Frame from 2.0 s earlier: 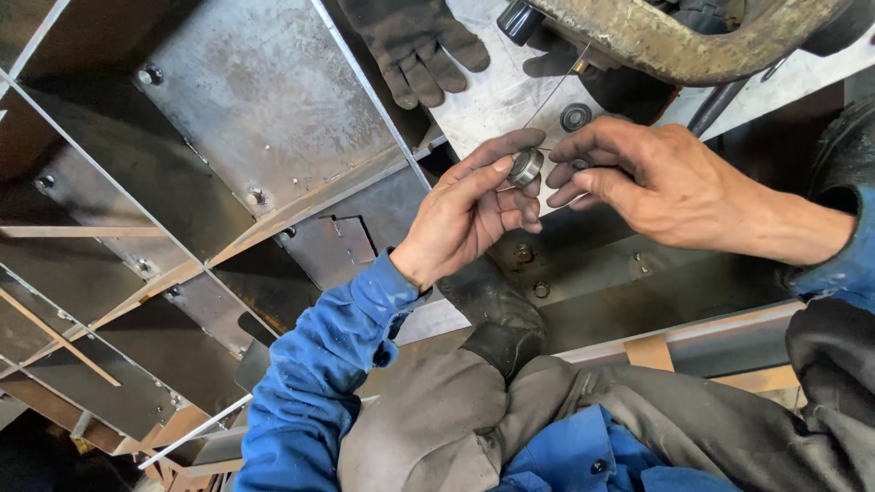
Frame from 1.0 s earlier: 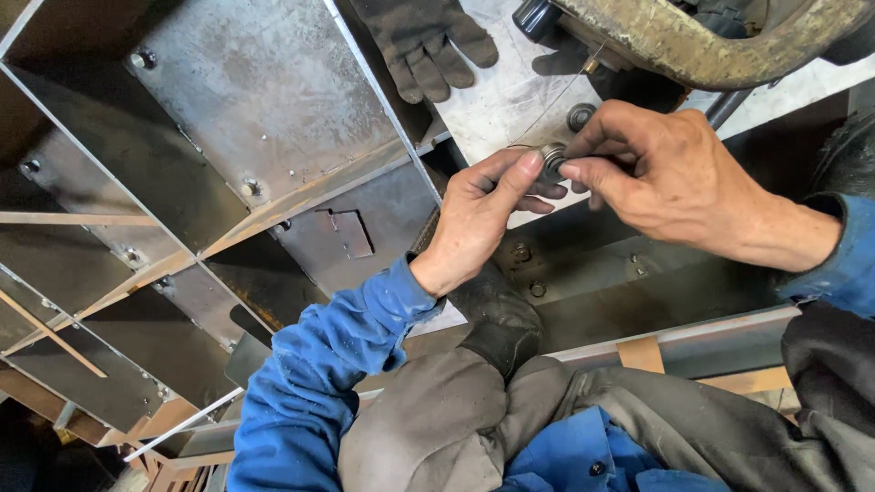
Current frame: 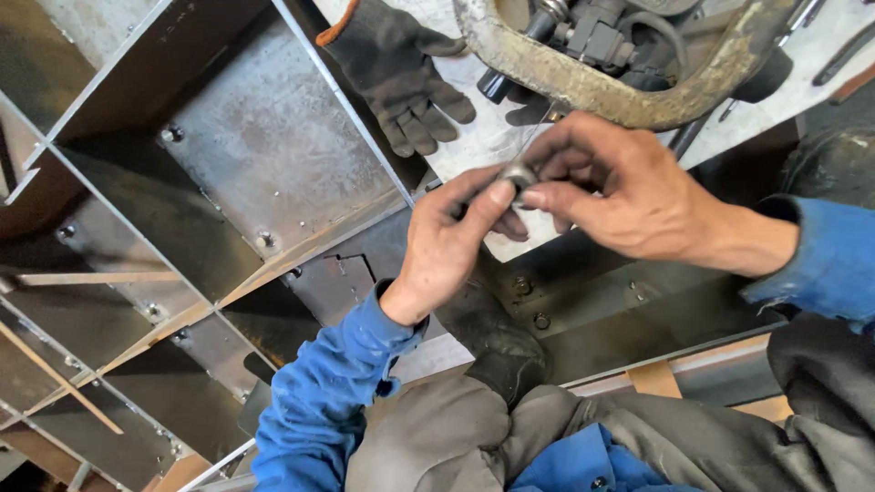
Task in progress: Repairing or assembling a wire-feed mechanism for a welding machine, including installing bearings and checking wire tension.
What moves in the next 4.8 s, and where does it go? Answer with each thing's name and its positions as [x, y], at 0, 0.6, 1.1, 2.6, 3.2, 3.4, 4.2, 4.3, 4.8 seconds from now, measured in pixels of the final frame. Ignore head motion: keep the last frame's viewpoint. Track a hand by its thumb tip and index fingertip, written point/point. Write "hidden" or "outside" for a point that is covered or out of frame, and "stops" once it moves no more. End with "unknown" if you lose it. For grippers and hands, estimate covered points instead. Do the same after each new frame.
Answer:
silver bearing roller: [518, 182] [386, 61] outside outside outside outside outside outside outside
left hand: [502, 191]/[521, 176] [373, 76]/[368, 43] outside outside outside outside outside outside outside
right hand: [535, 202]/[533, 166] [708, 216]/[721, 190] [862, 31]/outside outside outside outside outside outside outside

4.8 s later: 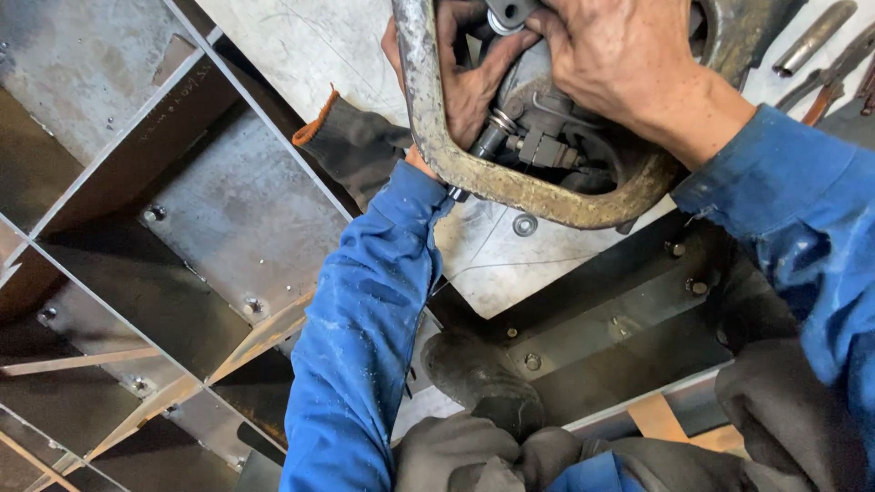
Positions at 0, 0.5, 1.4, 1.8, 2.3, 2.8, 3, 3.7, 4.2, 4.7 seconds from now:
silver bearing roller: [502, 23] [514, 32] [536, 48] stops
gray triangular pressure arm: [510, 8] [498, 5] outside outside [496, 22] hidden hidden hidden [521, 27] [521, 27]
left hand: [533, 42]/[478, 4] [454, 93]/[421, 60] [371, 59]/[359, 34] [448, 65]/[442, 28] [467, 62]/[448, 33] [375, 102]/[369, 81] [346, 140]/[348, 105] [382, 157]/[405, 149] [413, 170]/[422, 183] [410, 168]/[422, 176]
right hand: [552, 24]/[546, 6] [684, 123]/[683, 118] [656, 212]/[653, 187] [770, 116]/[781, 105] [700, 123]/[712, 126] [605, 228]/[606, 210] [615, 218]/[612, 209] [614, 232]/[608, 215] [675, 151]/[703, 153] [706, 132]/[724, 134]

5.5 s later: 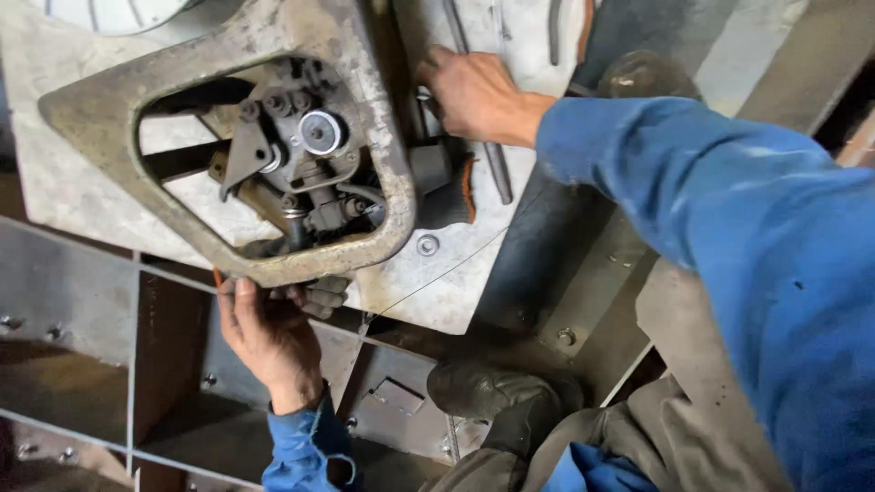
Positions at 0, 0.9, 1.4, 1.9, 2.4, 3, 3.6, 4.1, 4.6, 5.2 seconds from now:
left hand: [240, 282]/[239, 262] [265, 198]/[184, 180] [273, 180]/[218, 155] [282, 179]/[213, 157] [283, 180]/[219, 156] [287, 179]/[216, 157] [296, 178]/[229, 152] [292, 181]/[225, 161] [285, 183]/[221, 165] [257, 193]/[218, 177]
right hand: [450, 108]/[424, 77] [218, 170]/[203, 166] [235, 174]/[221, 173] [239, 184]/[217, 185] [244, 178]/[239, 178] [244, 181]/[244, 169] [239, 176]/[259, 156] [257, 184]/[241, 176] [238, 179]/[260, 161] [245, 183]/[254, 166]

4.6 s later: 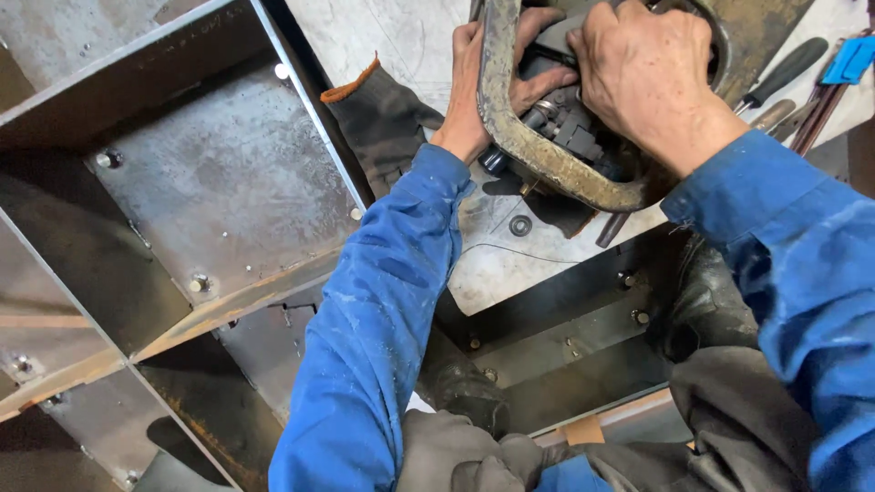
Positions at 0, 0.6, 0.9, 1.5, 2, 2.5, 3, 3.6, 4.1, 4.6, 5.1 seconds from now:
gray triangular pressure arm: [558, 37] [559, 39] [558, 37] [576, 33] [573, 30] [584, 21] [587, 11] [580, 37] [581, 35] [590, 39] [590, 33]
left hand: [574, 82]/[555, 16] [551, 64]/[554, 21] [533, 56]/[544, 25] [540, 52]/[552, 14] [567, 79]/[555, 9] [571, 69]/[571, 3] [570, 68]/[557, 5] [559, 90]/[545, 35] [561, 89]/[545, 31] [561, 90]/[555, 44] [560, 86]/[555, 39]
right hand: [578, 41]/[610, 50] [580, 50]/[606, 48] [581, 38]/[613, 50] [575, 82]/[608, 56] [592, 71]/[610, 34] outside [831, 68]/[818, 82] [745, 145]/[734, 152] unknown

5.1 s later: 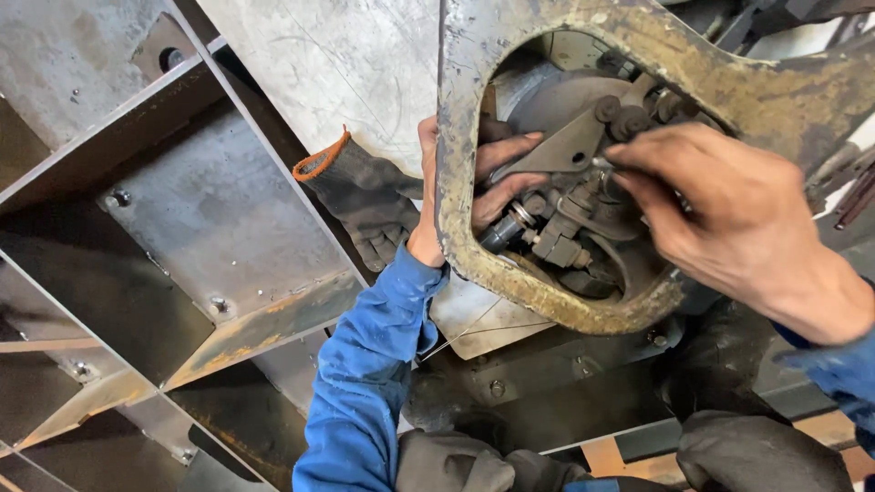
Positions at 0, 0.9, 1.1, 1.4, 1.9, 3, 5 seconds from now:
gray triangular pressure arm: [565, 148] [554, 153] [555, 150] [557, 146] [551, 130] [557, 142] [559, 144]
black-handled screwdriver: hidden hidden hidden hidden hidden [831, 136] [623, 164]
small metal screw: [602, 163] [574, 167] [576, 162] hidden hidden [572, 152] [580, 200]
left hand: [538, 185]/[529, 138] [539, 183]/[523, 139] [536, 180]/[520, 137] [536, 185]/[520, 139] [515, 170]/[507, 129] [527, 172]/[511, 137] [534, 176]/[517, 139]
right hand: [629, 180]/[626, 156] [591, 179]/[591, 155] [591, 154]/[609, 140] [586, 158]/[624, 141] [873, 194]/outside [847, 251]/outside [684, 215]/[717, 195]

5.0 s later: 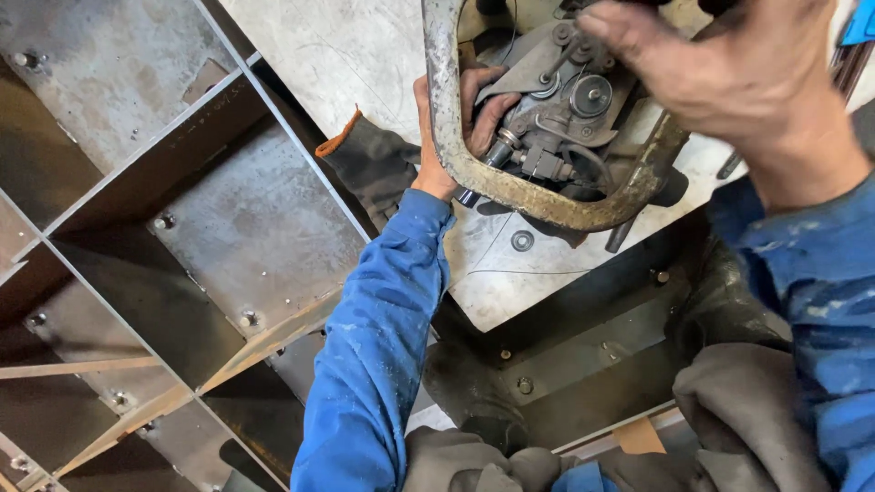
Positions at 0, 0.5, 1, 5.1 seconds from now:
black-handled screwdriver: [574, 45] [594, 43] [649, 26] [595, 43]
right hand: [614, 41]/[629, 8] [694, 58]/[683, 42] [796, 43]/[777, 44] [699, 17]/[701, 38]

